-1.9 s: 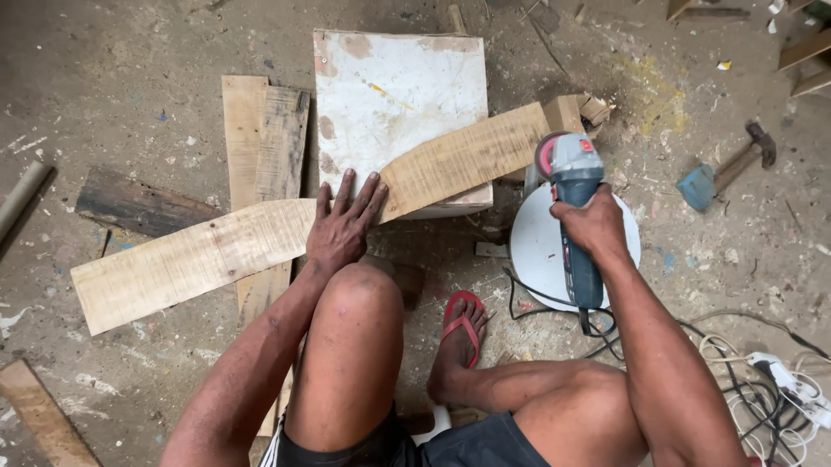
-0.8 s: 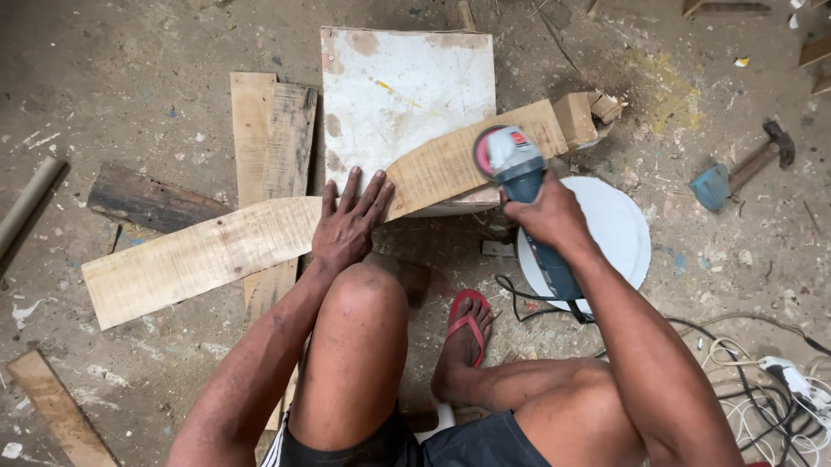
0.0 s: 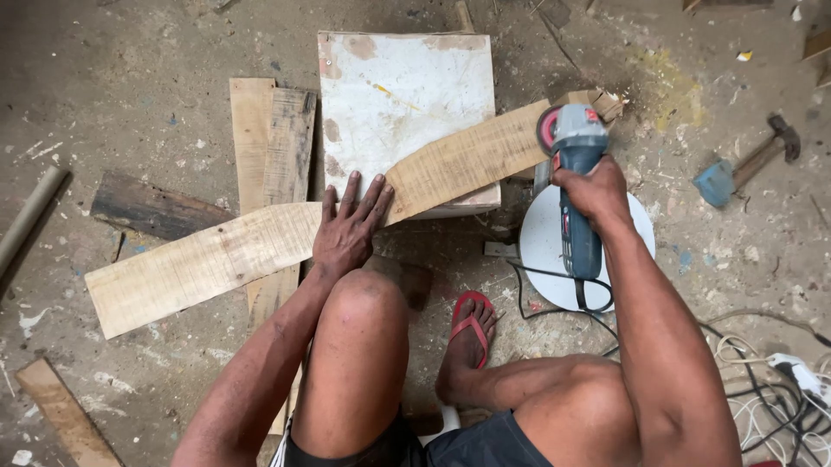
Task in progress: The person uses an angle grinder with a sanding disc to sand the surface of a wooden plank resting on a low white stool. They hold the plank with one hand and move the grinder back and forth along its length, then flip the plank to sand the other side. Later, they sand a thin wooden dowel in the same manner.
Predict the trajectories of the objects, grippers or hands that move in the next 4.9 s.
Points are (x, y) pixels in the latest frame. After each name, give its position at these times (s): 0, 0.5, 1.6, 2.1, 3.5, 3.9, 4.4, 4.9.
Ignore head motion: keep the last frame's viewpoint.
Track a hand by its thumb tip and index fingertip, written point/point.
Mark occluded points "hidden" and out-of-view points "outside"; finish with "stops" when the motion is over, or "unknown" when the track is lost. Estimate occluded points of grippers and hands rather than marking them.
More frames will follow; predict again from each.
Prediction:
blue angle grinder with sanding disc: (578, 175) (586, 166) (596, 196) (549, 205) (642, 231) (531, 205) (477, 191) (566, 181)
long notched wooden plank: (332, 222) (335, 221) (331, 222) (331, 223) (399, 186) (405, 167) stops
left hand: (366, 223)/(390, 188) (365, 224)/(391, 189) (367, 224)/(389, 188) (371, 224)/(389, 188) (396, 192)/(403, 169) (393, 195)/(372, 157) (403, 202)/(376, 154) (404, 200)/(375, 151)
right hand: (549, 181)/(573, 174) (561, 168)/(583, 167) (573, 201)/(593, 199) (519, 220)/(547, 208) (616, 233)/(636, 230) (501, 219)/(529, 204) (450, 200)/(479, 185) (539, 184)/(565, 183)

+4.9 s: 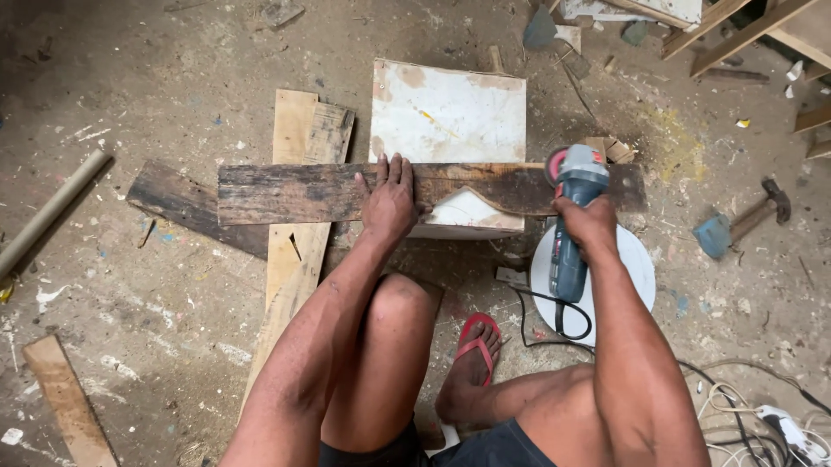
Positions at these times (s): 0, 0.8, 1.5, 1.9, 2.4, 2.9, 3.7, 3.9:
blue angle grinder with sanding disc: (576, 206) (511, 200) (533, 198) (603, 203) (673, 218) (651, 202) (634, 200) (607, 204)
right hand: (553, 206)/(575, 209) (485, 209)/(514, 198) (503, 198)/(532, 196) (576, 199)/(602, 201) (656, 214)/(673, 213) (635, 197)/(640, 206) (621, 194)/(624, 201) (588, 204)/(603, 206)

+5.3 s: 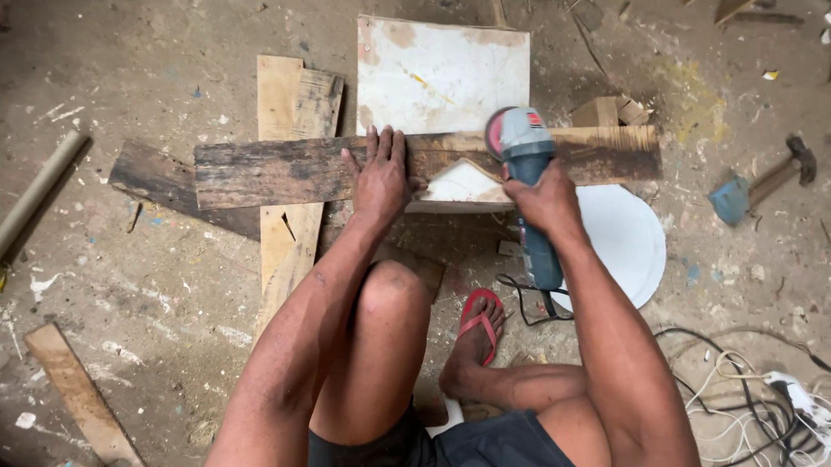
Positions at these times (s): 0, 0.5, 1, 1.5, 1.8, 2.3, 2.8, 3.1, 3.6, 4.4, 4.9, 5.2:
blue angle grinder with sanding disc: (531, 178) (533, 184) (640, 198) (505, 193) (539, 205) (598, 205) (557, 195) (531, 201) (520, 203) (541, 224) (599, 229) (628, 222)
right hand: (504, 189)/(530, 179) (504, 191)/(532, 181) (610, 196)/(633, 199) (482, 203)/(510, 190) (507, 207)/(533, 202) (568, 208)/(594, 204) (526, 199)/(550, 192) (499, 206)/(528, 199) (498, 212)/(524, 204) (515, 229)/(541, 224) (572, 231)/(598, 230) (604, 218)/(631, 220)

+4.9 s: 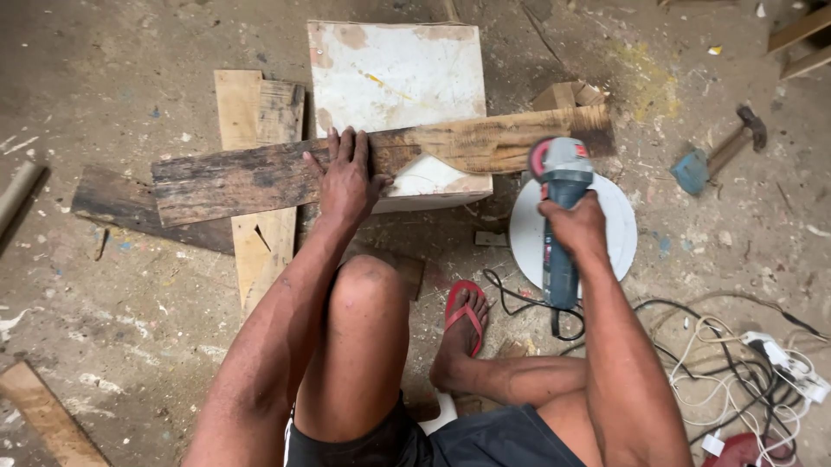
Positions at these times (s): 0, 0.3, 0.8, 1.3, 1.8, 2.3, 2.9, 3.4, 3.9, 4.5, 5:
blue angle grinder with sanding disc: (564, 205) (590, 194) (534, 180) (533, 203) (535, 206) (572, 202) (663, 194) (640, 194) (597, 176) (612, 154) (606, 152)
right hand: (537, 211)/(563, 206) (566, 194)/(594, 192) (501, 185)/(533, 177) (505, 211)/(533, 203) (507, 213)/(534, 207) (547, 206)/(572, 201) (641, 196)/(657, 196) (616, 192)/(636, 199) (572, 182)/(595, 177) (586, 153)/(611, 155) (581, 151)/(604, 155)

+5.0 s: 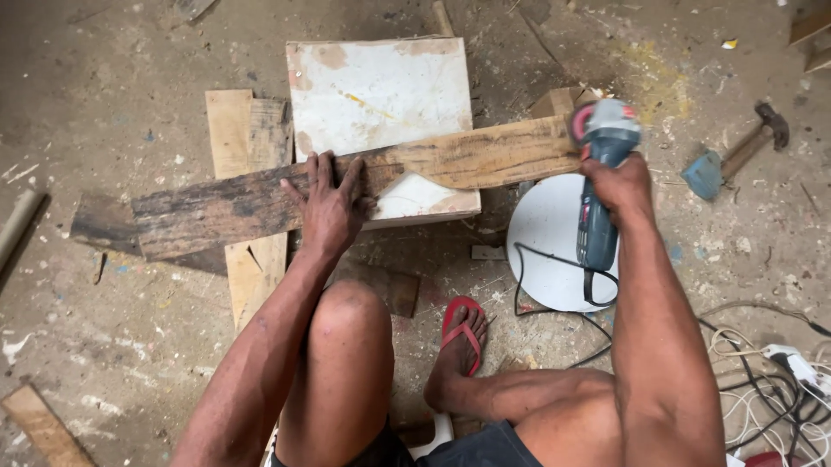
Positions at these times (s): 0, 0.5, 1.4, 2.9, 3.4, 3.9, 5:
blue angle grinder with sanding disc: (605, 166) (607, 155) (489, 173) (626, 206) (635, 215) (611, 153) (605, 205)
right hand: (578, 166)/(603, 168) (581, 159)/(609, 156) (461, 184)/(495, 171) (598, 203)/(619, 211) (610, 211)/(630, 218) (586, 153)/(606, 160) (577, 208)/(606, 204)

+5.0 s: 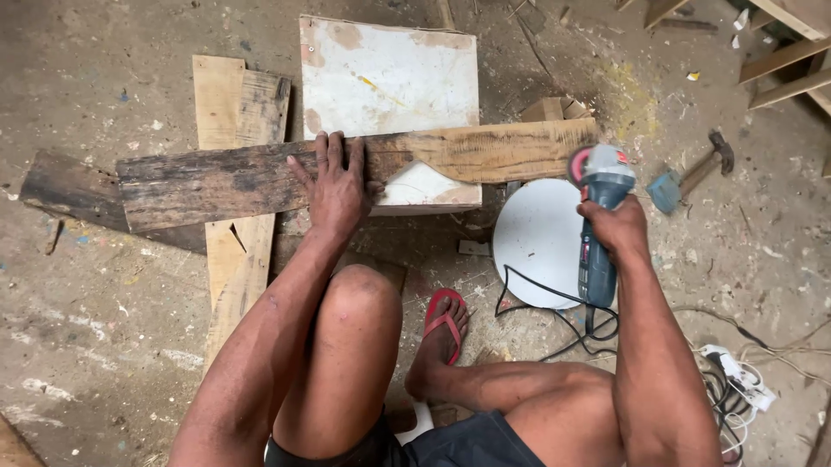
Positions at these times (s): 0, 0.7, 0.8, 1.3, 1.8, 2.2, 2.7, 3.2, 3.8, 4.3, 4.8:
blue angle grinder with sanding disc: (602, 209) (521, 205) (568, 214) (660, 278) (687, 270) (673, 274) (626, 245) (481, 192) (462, 179) (503, 164) (480, 160)
long notched wooden plank: (374, 161) (372, 162) (380, 161) (385, 159) (465, 55) outside (381, 155) (383, 170) (384, 169) (387, 168) (389, 164)
left hand: (375, 186)/(358, 142) (376, 192)/(343, 136) (373, 188)/(346, 137) (429, 153)/(418, 111) (438, 81)/(453, 85) outside (372, 180)/(366, 177) (350, 189)/(307, 131) (358, 191)/(315, 133) (360, 187)/(319, 128) (359, 187)/(315, 126)
right hand: (578, 209)/(602, 208) (489, 211)/(513, 201) (544, 215)/(559, 219) (687, 261)/(654, 249) (702, 261)/(679, 240) (688, 259)/(665, 249) (621, 234)/(618, 224) (459, 216)/(483, 196) (438, 195)/(465, 176) (479, 173)/(491, 171) (450, 175)/(478, 159)

